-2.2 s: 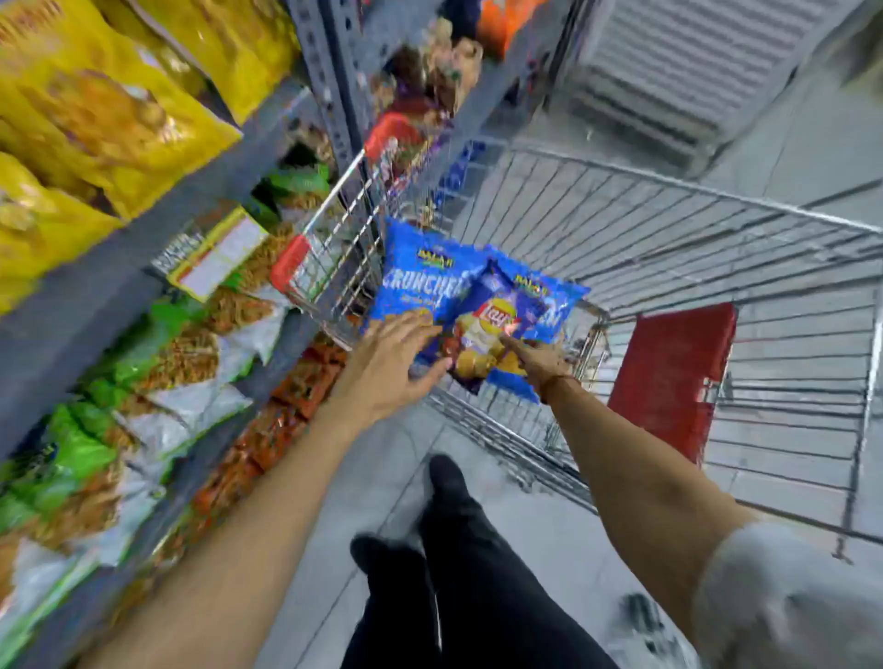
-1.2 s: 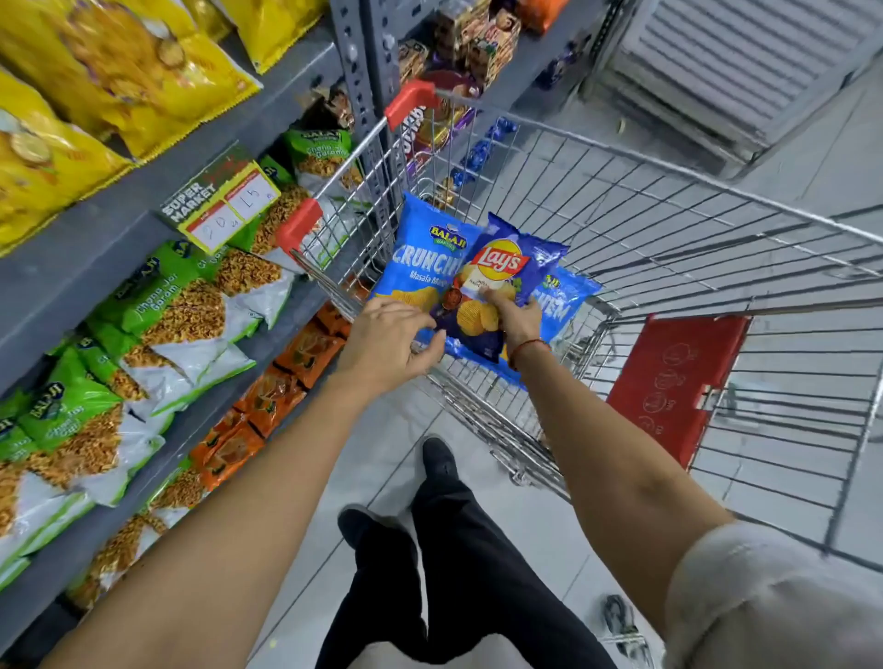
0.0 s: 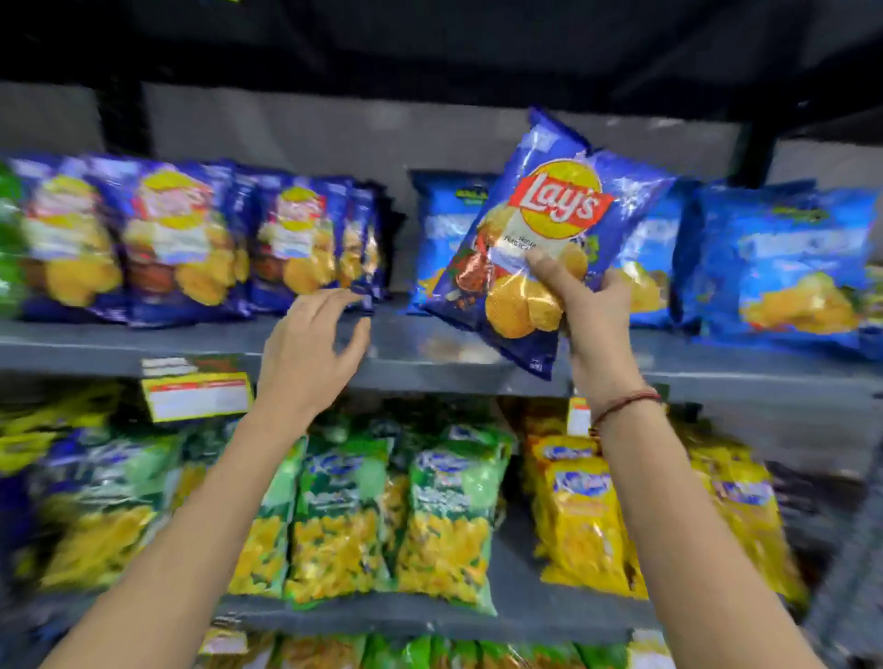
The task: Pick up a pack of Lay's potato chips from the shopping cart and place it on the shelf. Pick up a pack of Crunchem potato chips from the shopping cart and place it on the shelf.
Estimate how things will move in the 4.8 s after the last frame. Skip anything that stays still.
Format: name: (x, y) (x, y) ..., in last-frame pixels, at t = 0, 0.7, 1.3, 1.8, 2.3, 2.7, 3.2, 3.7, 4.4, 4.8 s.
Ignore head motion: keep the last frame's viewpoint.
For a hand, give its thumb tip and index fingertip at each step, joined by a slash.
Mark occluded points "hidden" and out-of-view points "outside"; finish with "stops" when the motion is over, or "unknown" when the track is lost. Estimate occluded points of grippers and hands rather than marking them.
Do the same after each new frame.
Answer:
dark blue Lay's chips pack: (544, 241) (317, 255) (329, 255) stops
blue Balaji Crunchem chips pack: outside outside outside outside outside outside outside outside outside (823, 278)
left hand: (362, 320)/(352, 304) (259, 330)/(261, 343) (304, 313)/(306, 330) (685, 429)/(681, 425) outside outside outside outside outside (866, 289)/(802, 262)
right hand: (522, 260)/(543, 248) (282, 247)/(336, 243) (396, 247)/(419, 244) (764, 444)/(779, 442) outside outside outside outside outside outside

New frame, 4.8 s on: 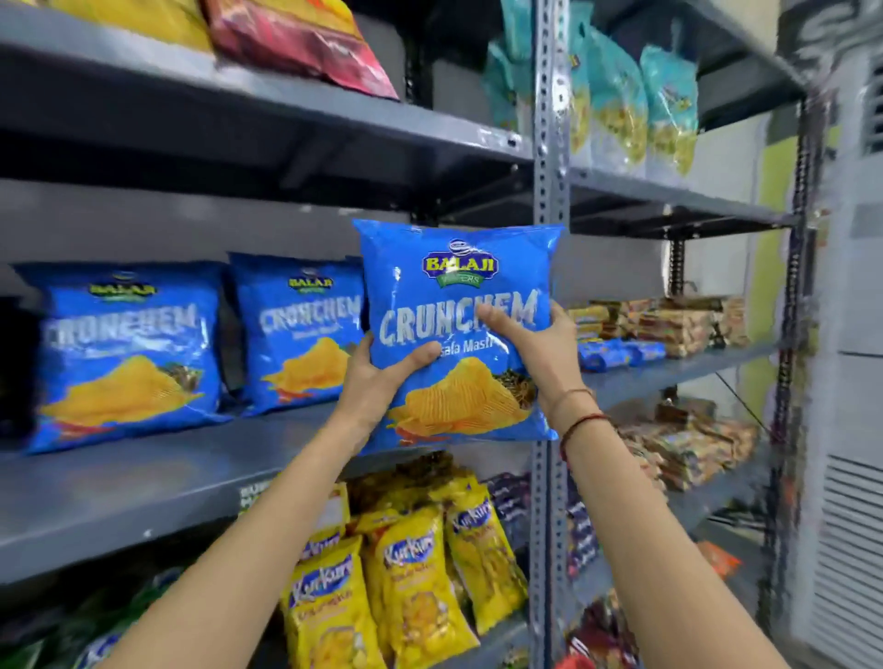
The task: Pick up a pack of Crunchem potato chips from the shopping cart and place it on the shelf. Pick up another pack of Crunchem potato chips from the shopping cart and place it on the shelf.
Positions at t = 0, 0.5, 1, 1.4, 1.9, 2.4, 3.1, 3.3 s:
blue Balaji Crunchem chips pack: (457, 334) (334, 330) (326, 350) (322, 349) (322, 349) hidden hidden hidden
left hand: (439, 352)/(414, 332) (314, 328)/(288, 318) (304, 357)/(257, 342) (370, 361)/(352, 326) (580, 602)/(570, 565) outside outside outside
right hand: (476, 315)/(497, 302) (344, 297)/(372, 286) (337, 336)/(386, 314) (414, 351)/(439, 337) (630, 601)/(649, 595) outside outside outside

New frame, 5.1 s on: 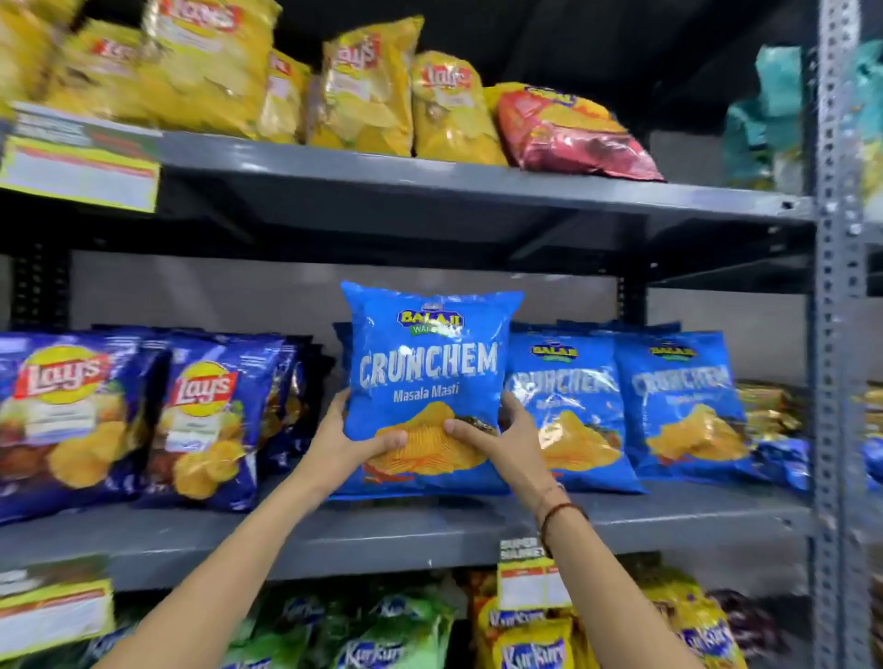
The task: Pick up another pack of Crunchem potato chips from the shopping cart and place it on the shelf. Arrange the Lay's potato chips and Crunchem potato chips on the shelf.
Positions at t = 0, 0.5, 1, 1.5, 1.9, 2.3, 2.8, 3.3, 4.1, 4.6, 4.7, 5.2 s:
blue Balaji Crunchem chips pack: (426, 390) (400, 409) stops
left hand: (407, 437)/(371, 387) (386, 442)/(349, 410) (259, 455)/(250, 419) (135, 515)/(129, 549) (128, 516)/(127, 548) (126, 520)/(141, 522) (5, 494)/outside (17, 506)/outside (182, 447)/(171, 396) (200, 485)/(183, 421) (207, 479)/(185, 417) (375, 417)/(325, 384)
right hand: (447, 432)/(464, 398) (412, 428)/(448, 408) (348, 404)/(382, 372) (180, 479)/(251, 429) (168, 484)/(240, 429) (173, 470)/(249, 411) (81, 468)/(122, 428) (78, 464)/(116, 438) (214, 452)/(257, 402) (224, 491)/(260, 423) (238, 479)/(272, 418) (417, 404)/(478, 381)

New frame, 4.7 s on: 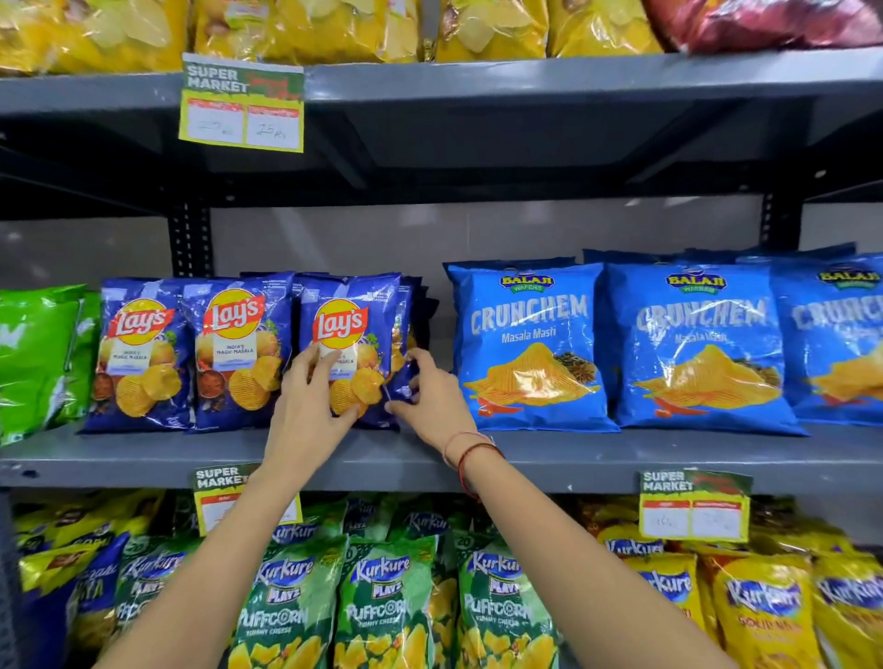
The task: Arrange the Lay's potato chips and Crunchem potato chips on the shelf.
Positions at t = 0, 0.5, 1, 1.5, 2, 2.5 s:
blue Balaji Crunchem chips pack: (701, 348) (701, 348) (701, 348) (701, 348) (699, 348) (680, 337)
left hand: (357, 405)/(334, 351) (506, 351)/(449, 320) (511, 354)/(460, 336) (520, 317)/(472, 292) (703, 371)/(622, 345) (691, 389)/(640, 348)
right hand: (385, 405)/(406, 352) (549, 338)/(608, 315) (539, 359)/(560, 321) (618, 328)/(661, 291) (718, 361)/(806, 303) (715, 366)/(748, 336)

